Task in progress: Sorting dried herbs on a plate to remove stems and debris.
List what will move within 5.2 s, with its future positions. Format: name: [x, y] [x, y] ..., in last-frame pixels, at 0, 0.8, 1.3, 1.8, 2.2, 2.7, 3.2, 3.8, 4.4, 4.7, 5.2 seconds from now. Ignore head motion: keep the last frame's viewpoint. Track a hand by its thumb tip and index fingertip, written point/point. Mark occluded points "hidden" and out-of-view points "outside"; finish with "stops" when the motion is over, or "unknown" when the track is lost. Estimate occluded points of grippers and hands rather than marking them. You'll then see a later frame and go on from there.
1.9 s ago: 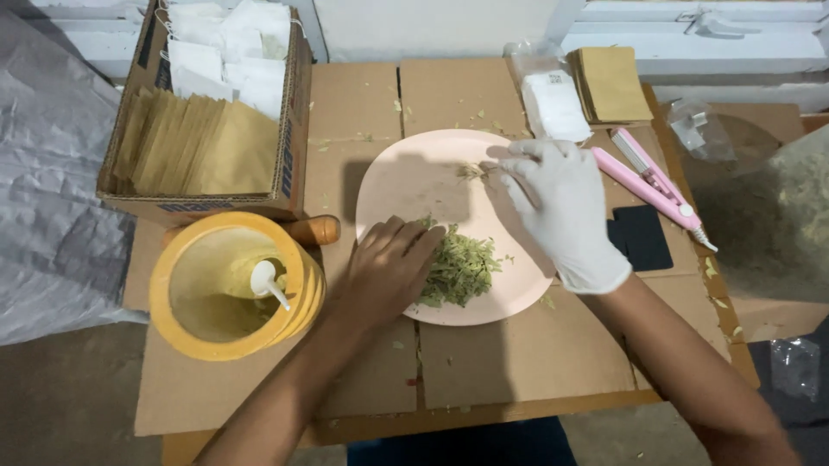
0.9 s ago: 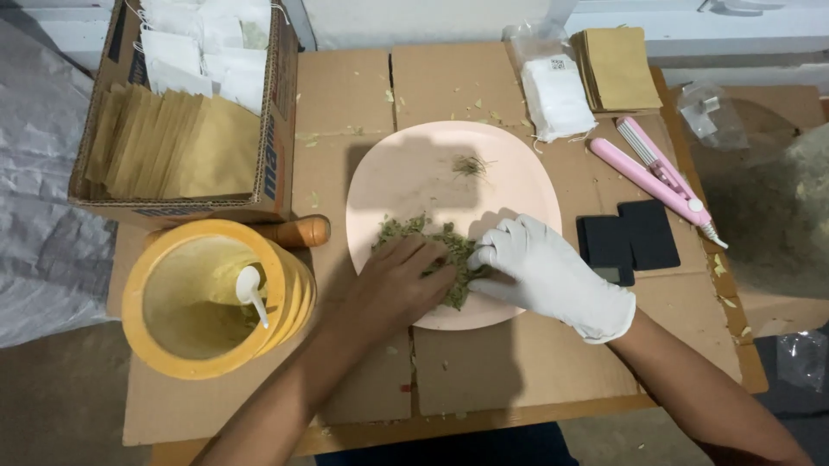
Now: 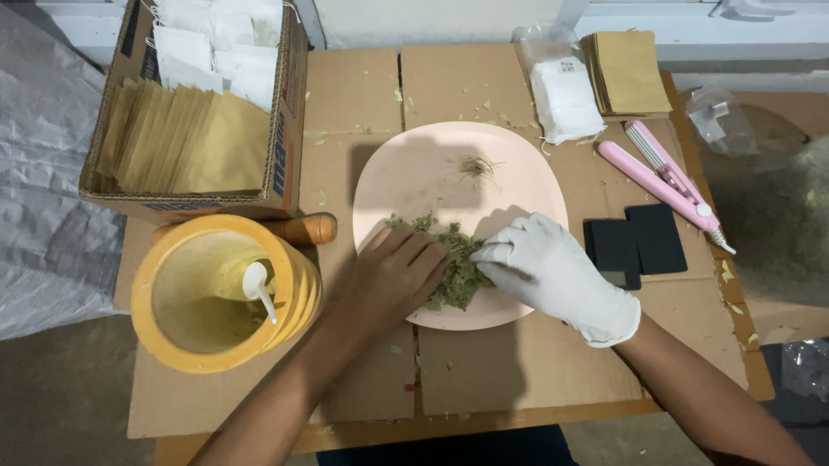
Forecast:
left hand: [450, 261]/[444, 255] [436, 263]/[441, 256] [457, 271]/[458, 265] [460, 271]/[458, 271] [457, 268]/[453, 270] [461, 274]/[467, 263] [463, 270]/[461, 273] [460, 267]/[456, 273] [451, 264]/[455, 264] [455, 263]/[457, 263] [459, 268]/[462, 259]
right hand: [480, 265]/[486, 262] [479, 259]/[474, 259] [471, 267]/[476, 263] [471, 268]/[470, 266] [473, 264]/[474, 262] [472, 273]/[471, 276] [472, 273]/[470, 276] [477, 267]/[475, 260] stops

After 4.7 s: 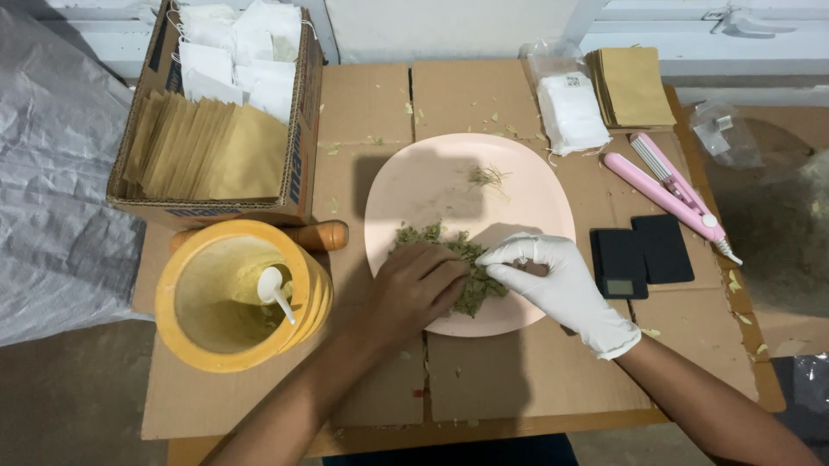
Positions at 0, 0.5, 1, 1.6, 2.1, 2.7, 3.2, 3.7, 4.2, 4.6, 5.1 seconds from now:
left hand: [466, 271]/[468, 271] [470, 276]/[473, 267] [473, 280]/[473, 275] [467, 277]/[464, 277] [455, 278]/[465, 265] [452, 279]/[459, 273] [464, 274]/[465, 267] [439, 265]/[441, 264] [441, 280]/[447, 283] [439, 273]/[439, 271] [454, 288]/[439, 274]
right hand: [486, 272]/[483, 262] [487, 274]/[483, 266] [482, 276]/[479, 275] [495, 205]/[496, 199] [499, 178]/[488, 170] [515, 252]/[514, 248] [512, 298]/[519, 283] [497, 285]/[503, 279] [475, 284]/[473, 274] [470, 278]/[473, 270] [487, 272]/[499, 263]

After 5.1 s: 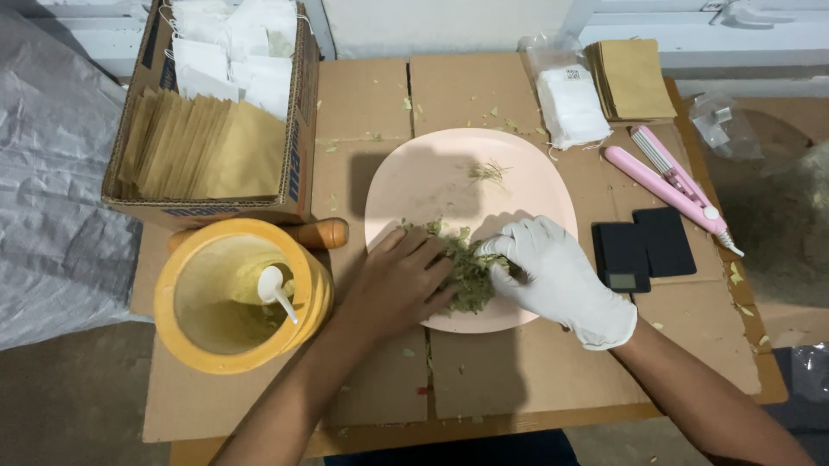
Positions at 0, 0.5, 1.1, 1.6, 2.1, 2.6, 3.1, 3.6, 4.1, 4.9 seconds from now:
left hand: [458, 282]/[443, 269] [453, 267]/[450, 259] [452, 246]/[452, 246] [451, 243]/[455, 242] [457, 257]/[461, 252] [463, 255]/[463, 258] [457, 255]/[458, 253] [470, 265]/[475, 261] [467, 268]/[471, 254] [451, 259]/[458, 253]
right hand: [490, 266]/[502, 256] [500, 268]/[497, 264] [517, 245]/[507, 247] [490, 251]/[486, 241] [479, 260]/[487, 257] [477, 267]/[485, 257] [479, 269]/[482, 253] [480, 264]/[485, 257] [472, 266]/[481, 259] [499, 240]/[502, 237]

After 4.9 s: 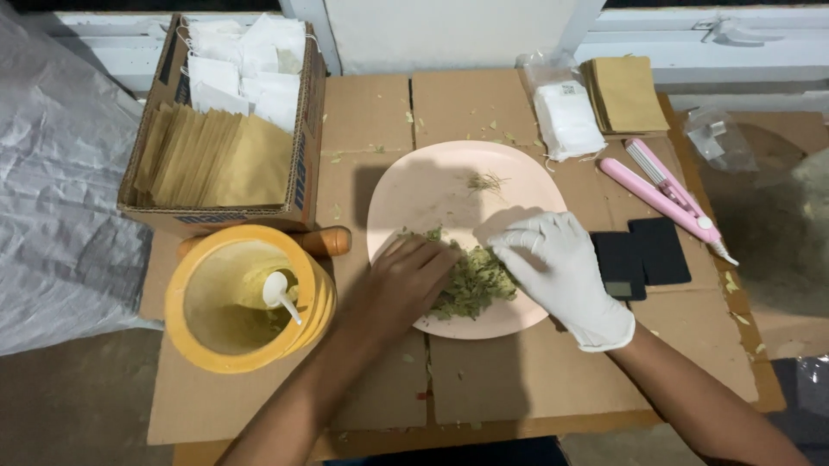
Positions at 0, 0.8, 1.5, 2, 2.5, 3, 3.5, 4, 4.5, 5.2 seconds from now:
left hand: [452, 266]/[458, 259] [455, 271]/[454, 275] [454, 268]/[456, 269] [464, 265]/[462, 264] [454, 279]/[458, 268] [467, 284]/[462, 268] [435, 279]/[445, 270] [443, 283]/[444, 278] [452, 279]/[452, 277] [459, 272]/[455, 270]
right hand: [498, 247]/[501, 245] [492, 183]/[500, 180] [518, 191]/[516, 185] [525, 260]/[530, 258] [489, 285]/[487, 268] [489, 268]/[490, 262] [493, 263]/[485, 264] [492, 263]/[484, 264] [475, 281]/[473, 271] [482, 277]/[482, 272]

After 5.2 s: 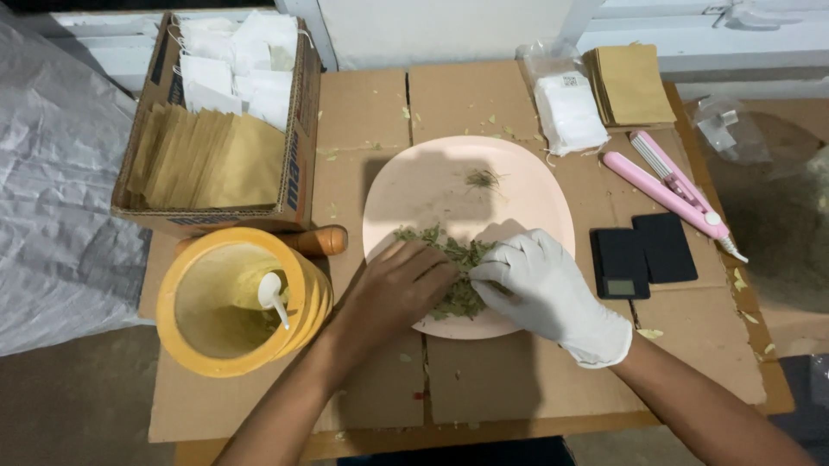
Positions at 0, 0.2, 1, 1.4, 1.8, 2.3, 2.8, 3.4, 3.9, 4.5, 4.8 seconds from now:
pile of dried green herb leaves: [453, 273] [454, 273] [456, 274] [465, 279] [470, 283] [466, 286] [460, 277] stops
left hand: [455, 275]/[451, 274] [458, 274]/[454, 273] [449, 279]/[448, 272] [449, 287]/[446, 280] [457, 294]/[447, 284] [444, 290]/[444, 283] [457, 287]/[456, 281] [463, 280]/[457, 278] [458, 267]/[469, 257] [458, 264]/[463, 263] [473, 275]/[467, 265]
right hand: [480, 279]/[480, 274] [487, 278]/[479, 268] [488, 268]/[489, 270] [496, 253]/[500, 256] [493, 188]/[508, 191] [497, 179]/[510, 181] [502, 273]/[496, 266] [496, 285]/[497, 274] [494, 284]/[496, 272] stops

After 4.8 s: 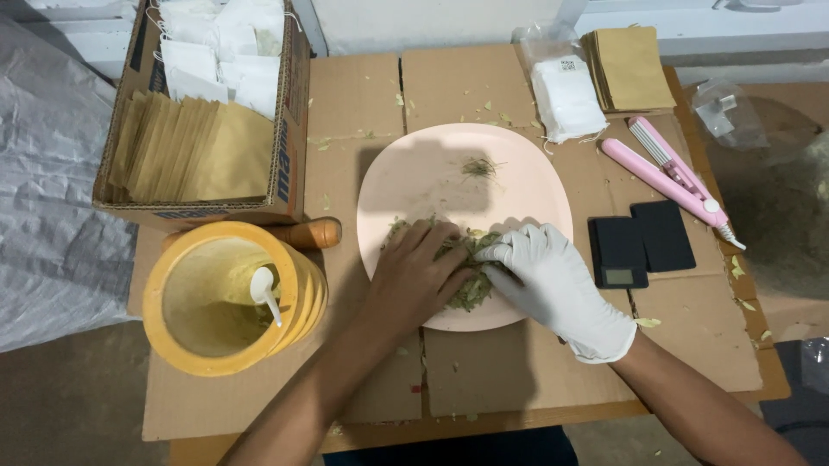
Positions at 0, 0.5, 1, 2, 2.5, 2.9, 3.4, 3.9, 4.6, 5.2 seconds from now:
left hand: [468, 264]/[462, 255] [460, 257]/[458, 252] [455, 258]/[458, 254] [467, 264]/[460, 271] [463, 263]/[453, 261] [459, 274]/[455, 260] [465, 283]/[454, 265] [454, 270]/[450, 263] [470, 296]/[462, 278] [465, 285]/[454, 273]
right hand: [489, 267]/[494, 262] [484, 266]/[493, 262] [490, 270]/[479, 264] [477, 269]/[473, 264] [492, 256]/[492, 253] [498, 207]/[505, 205] [477, 169]/[485, 169] [491, 173]/[486, 161] [495, 255]/[495, 252] [480, 242]/[484, 240]

